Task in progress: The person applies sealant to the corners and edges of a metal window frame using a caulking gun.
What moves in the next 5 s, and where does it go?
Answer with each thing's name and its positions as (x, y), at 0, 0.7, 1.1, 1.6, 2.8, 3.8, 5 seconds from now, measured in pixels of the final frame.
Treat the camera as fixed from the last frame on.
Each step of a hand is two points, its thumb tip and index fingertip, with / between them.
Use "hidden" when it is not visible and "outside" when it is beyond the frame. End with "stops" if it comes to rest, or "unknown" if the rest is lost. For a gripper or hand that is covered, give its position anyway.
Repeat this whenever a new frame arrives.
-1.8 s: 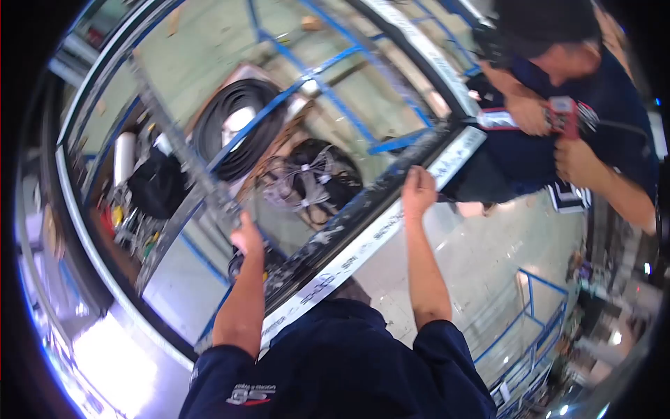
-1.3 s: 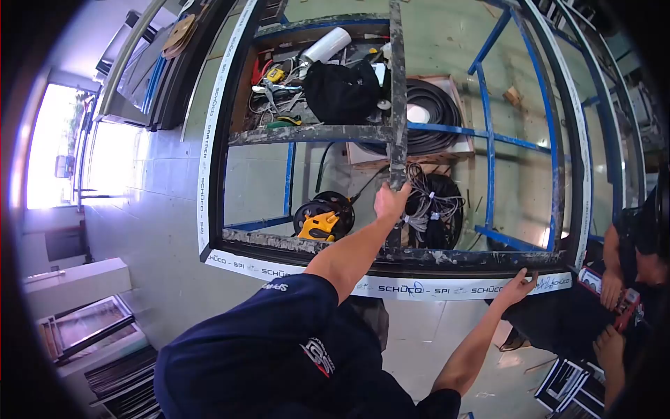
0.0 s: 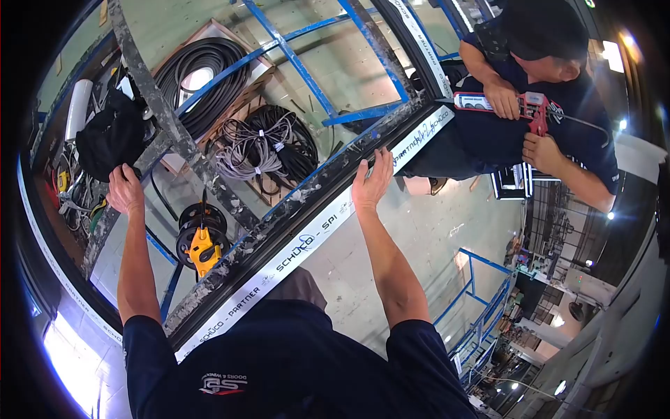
left hand: (125, 163)/(120, 166) (203, 242)/(187, 231) (392, 317)/(380, 316) (364, 408)/(355, 415) outside outside outside
right hand: (364, 161)/(377, 151) (343, 265)/(343, 259) (333, 390)/(330, 390) outside/(373, 418) outside outside outside

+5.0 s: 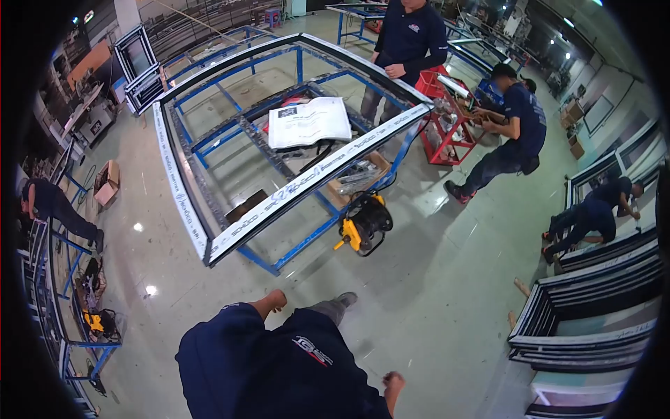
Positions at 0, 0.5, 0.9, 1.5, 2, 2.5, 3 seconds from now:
left hand: (283, 301)/(285, 304) (413, 233)/(408, 240) (367, 298)/(365, 304) (351, 382)/(357, 383) (329, 392)/(330, 389) (302, 284)/(287, 276) (296, 203)/(291, 174)
right hand: (392, 373)/(389, 374) (413, 347)/(413, 347) (487, 292)/(485, 293) (400, 291)/(402, 293) (380, 292)/(380, 291) (407, 263)/(405, 262) (411, 334)/(410, 334)

